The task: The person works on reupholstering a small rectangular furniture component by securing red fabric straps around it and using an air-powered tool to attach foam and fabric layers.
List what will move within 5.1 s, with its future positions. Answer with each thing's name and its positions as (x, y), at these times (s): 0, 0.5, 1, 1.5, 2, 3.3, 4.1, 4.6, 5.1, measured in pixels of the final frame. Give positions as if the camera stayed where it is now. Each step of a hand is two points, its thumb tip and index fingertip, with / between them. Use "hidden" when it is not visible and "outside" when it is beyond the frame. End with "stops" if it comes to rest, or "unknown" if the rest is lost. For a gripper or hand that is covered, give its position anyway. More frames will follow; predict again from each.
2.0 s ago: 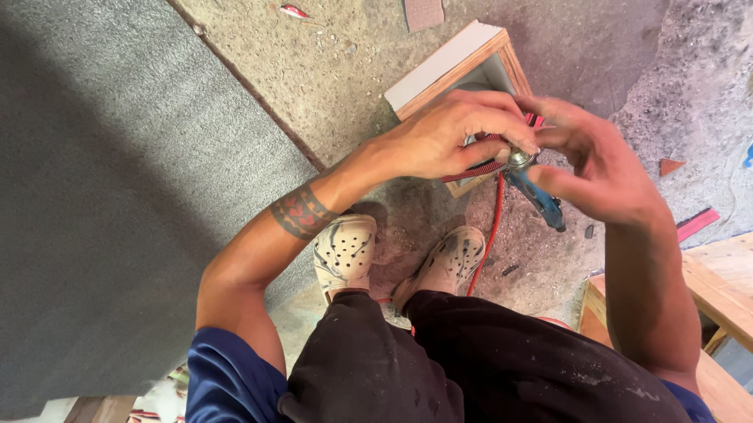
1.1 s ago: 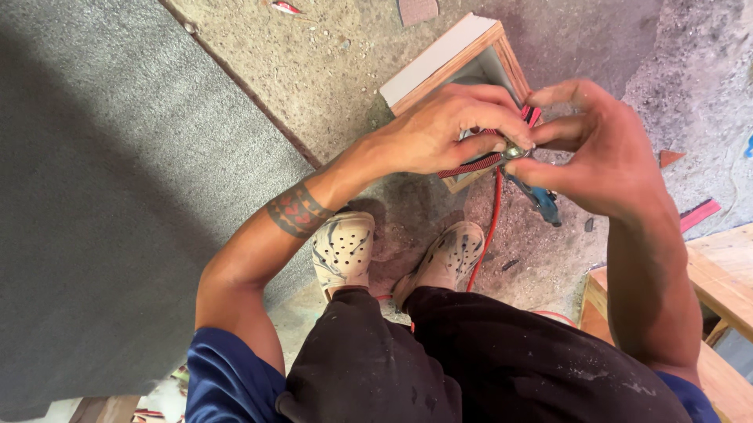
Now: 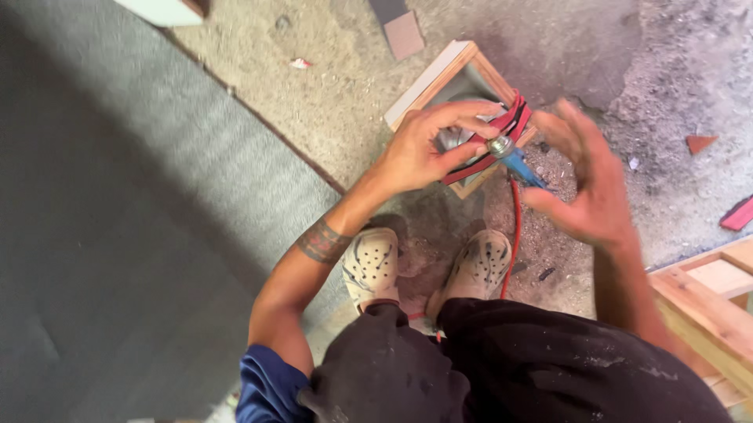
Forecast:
wooden box with red straps and metal cup: (464, 112) (458, 98) (522, 86) outside outside outside outside outside outside
blue spray gun: (520, 167) (505, 164) (557, 151) outside outside outside outside outside outside
small metal nozzle cap: (499, 146) (481, 132) (532, 92) outside outside outside outside outside outside
left hand: (484, 149)/(495, 112) (438, 106)/(414, 65) (441, 68)/(449, 33) (551, 356)/(544, 315) outside outside outside outside outside
right hand: (521, 200)/(563, 98) (496, 190)/(506, 148) (546, 171)/(565, 139) outside outside outside outside outside outside

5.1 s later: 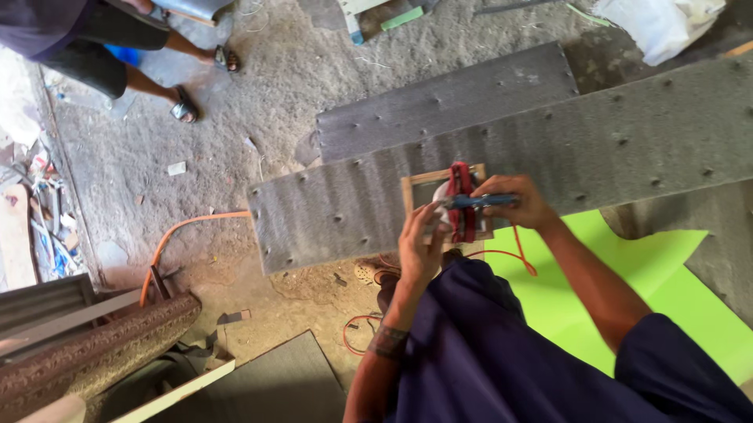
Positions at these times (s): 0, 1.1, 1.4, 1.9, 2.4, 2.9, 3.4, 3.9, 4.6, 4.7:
wooden box with red straps and metal cup: (445, 206) (424, 217) (405, 221) (410, 226) (413, 223) (396, 240) (395, 255) (416, 220) (436, 216) (435, 220)
blue spray gun: (482, 201) (452, 221) (449, 220) (450, 226) (449, 224) (437, 235) (441, 239) (455, 215) stops
small metal nozzle cap: (447, 203) (417, 223) (423, 219) (425, 225) (420, 223) (404, 241) (411, 240) (426, 216) stops
left hand: (446, 222)/(435, 199) (412, 214)/(412, 210) (427, 223)/(421, 210) (427, 224)/(423, 217) (417, 228)/(415, 210) (405, 246)/(406, 223) (416, 240)/(415, 228) (428, 218)/(423, 203) (412, 200)/(427, 197) (417, 206)/(427, 204)
right hand: (484, 217)/(476, 195) (454, 234)/(447, 216) (469, 235)/(442, 210) (444, 231)/(442, 215) (446, 231)/(444, 213) (440, 240)/(441, 223) (442, 247)/(443, 229) (450, 224)/(449, 208) (457, 222)/(454, 204) (457, 226)/(453, 208)

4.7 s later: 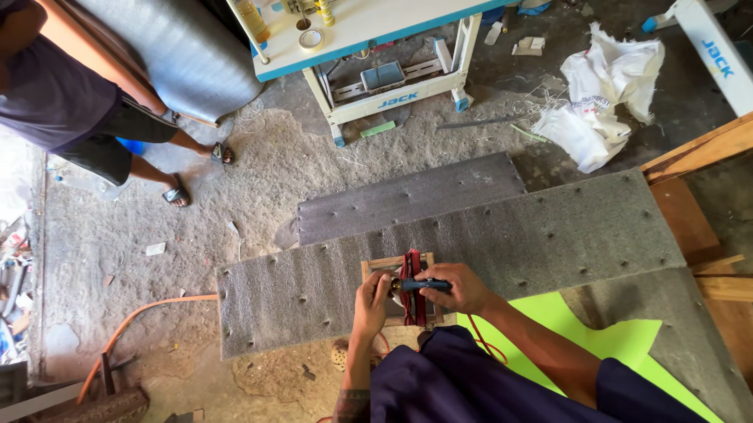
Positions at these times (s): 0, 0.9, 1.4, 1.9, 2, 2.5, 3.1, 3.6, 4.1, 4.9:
wooden box with red straps and metal cup: (402, 289) (382, 297) (369, 297) (381, 325) (388, 329) (387, 339) (390, 341) (363, 322) (367, 303) (378, 299)
blue spray gun: (425, 284) (419, 299) (420, 299) (381, 307) (381, 309) (374, 310) (368, 306) (379, 305) (405, 305) (423, 307)
small metal nozzle cap: (394, 284) (370, 309) (372, 336) (358, 377) (365, 380) (365, 380) (358, 361) (352, 345) (330, 321) (386, 300)
left hand: (385, 275)/(394, 275) (364, 318)/(366, 303) (363, 333)/(373, 322) (361, 364)/(365, 372) (371, 361)/(374, 375) (372, 360)/(382, 368) (377, 360)/(391, 366) (348, 348)/(349, 338) (327, 331)/(324, 314) (391, 311)/(385, 294)
right hand: (422, 295)/(418, 279) (414, 305)/(417, 295) (419, 321)/(414, 293) (377, 319)/(384, 308) (376, 319)/(383, 311) (370, 322)/(374, 312) (362, 316)/(367, 309) (373, 314)/(380, 307) (402, 316)/(402, 302) (418, 317)/(417, 302)

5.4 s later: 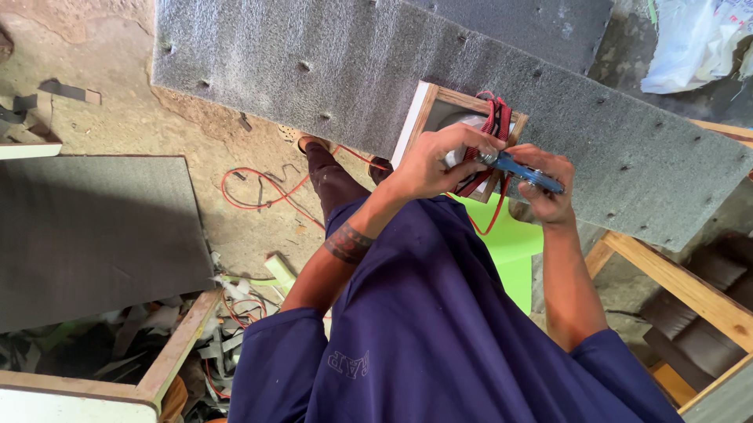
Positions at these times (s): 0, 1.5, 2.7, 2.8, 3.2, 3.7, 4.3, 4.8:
wooden box with red straps and metal cup: (461, 134) (460, 134) (462, 134) (458, 135) (444, 150) (428, 186) (442, 189) (451, 123)
blue spray gun: (526, 173) (519, 164) (523, 167) (521, 168) (485, 170) (440, 162) (438, 161) (516, 147)
small metal nozzle cap: (488, 155) (478, 145) (481, 146) (479, 148) (446, 146) (400, 149) (403, 152) (483, 124)
left hand: (485, 168)/(488, 146) (480, 162)/(470, 107) (486, 159)/(483, 121) (483, 161)/(483, 124) (426, 169)/(405, 133) (353, 203)/(350, 198) (398, 199)/(398, 191) (436, 161)/(420, 128)
right hand: (517, 187)/(511, 159) (512, 177)/(507, 148) (512, 182)/(508, 155) (509, 182)/(506, 156) (478, 186)/(478, 163) (431, 173)/(442, 164) (430, 173)/(444, 159) (508, 156)/(503, 133)

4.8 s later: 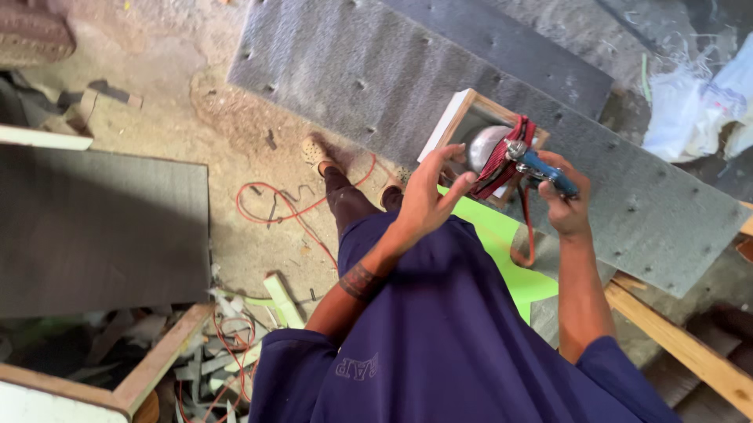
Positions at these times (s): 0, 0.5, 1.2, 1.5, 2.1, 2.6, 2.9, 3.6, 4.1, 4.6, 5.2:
wooden box with red straps and metal cup: (485, 147) (516, 144) (536, 131) (545, 134) (539, 123) (534, 130) (531, 132) (533, 128) (478, 115) (423, 163) (426, 169)
blue spray gun: (546, 173) (555, 158) (568, 134) (573, 131) (567, 129) (561, 132) (559, 133) (554, 130) (531, 127) (425, 127) (417, 127)
small metal nozzle cap: (515, 149) (518, 148) (549, 117) (559, 110) (554, 116) (545, 118) (544, 120) (538, 116) (492, 110) (387, 113) (386, 118)
left hand: (473, 177)/(459, 146) (519, 151)/(522, 131) (559, 128)/(557, 116) (561, 124)/(551, 116) (552, 123)/(546, 119) (545, 117)/(533, 118) (545, 118)/(532, 121) (543, 113)/(529, 116) (422, 132)/(407, 103) (396, 160)/(400, 159) (401, 165)/(406, 176)
right hand: (538, 180)/(534, 160) (528, 158)/(548, 140) (541, 149)/(571, 116) (551, 145)/(572, 117) (556, 135)/(569, 115) (549, 140)/(562, 117) (549, 141)/(561, 116) (540, 137)/(550, 112) (515, 153)/(521, 118) (422, 145)/(419, 115) (410, 140)/(427, 142)

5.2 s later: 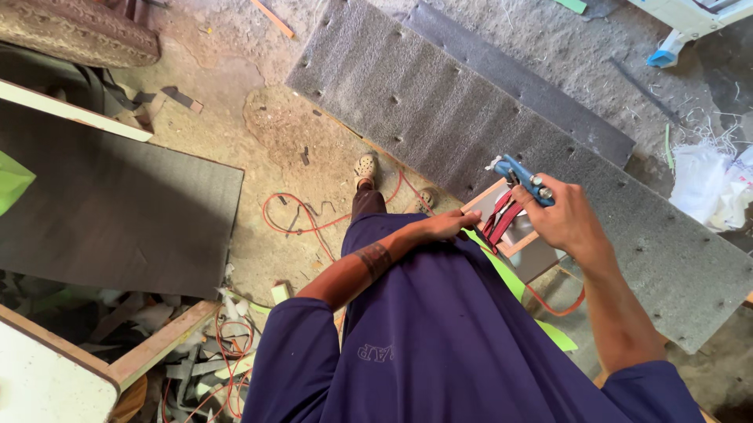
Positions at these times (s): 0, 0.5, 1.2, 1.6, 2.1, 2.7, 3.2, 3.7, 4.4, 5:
wooden box with red straps and metal cup: (508, 223) (505, 224) (498, 194) (549, 199) (525, 185) (515, 171) (522, 186) (544, 171) (646, 120) (657, 120)
blue spray gun: (524, 180) (517, 183) (559, 208) (596, 228) (587, 200) (574, 187) (583, 200) (602, 214) (718, 153) (724, 156)
small metal nozzle cap: (495, 165) (484, 167) (533, 186) hidden hidden hidden hidden hidden hidden (735, 102)
left hand: (477, 213)/(476, 225) (480, 213)/(481, 223) (455, 225)/(444, 190) (454, 244)/(453, 225) (494, 238)/(510, 216) (564, 218)/(585, 217) (581, 241)/(599, 238) (603, 218)/(633, 209) (693, 191)/(741, 185) (612, 157)/(651, 144)
right hand: (515, 190)/(528, 197) (506, 193)/(511, 189) (541, 221)/(553, 210) (560, 205)/(575, 199) (559, 201)/(572, 198) (562, 200)/(576, 196) (582, 200)/(596, 196) (644, 193)/(662, 188) (703, 203)/(744, 202) (720, 196)/(738, 193)

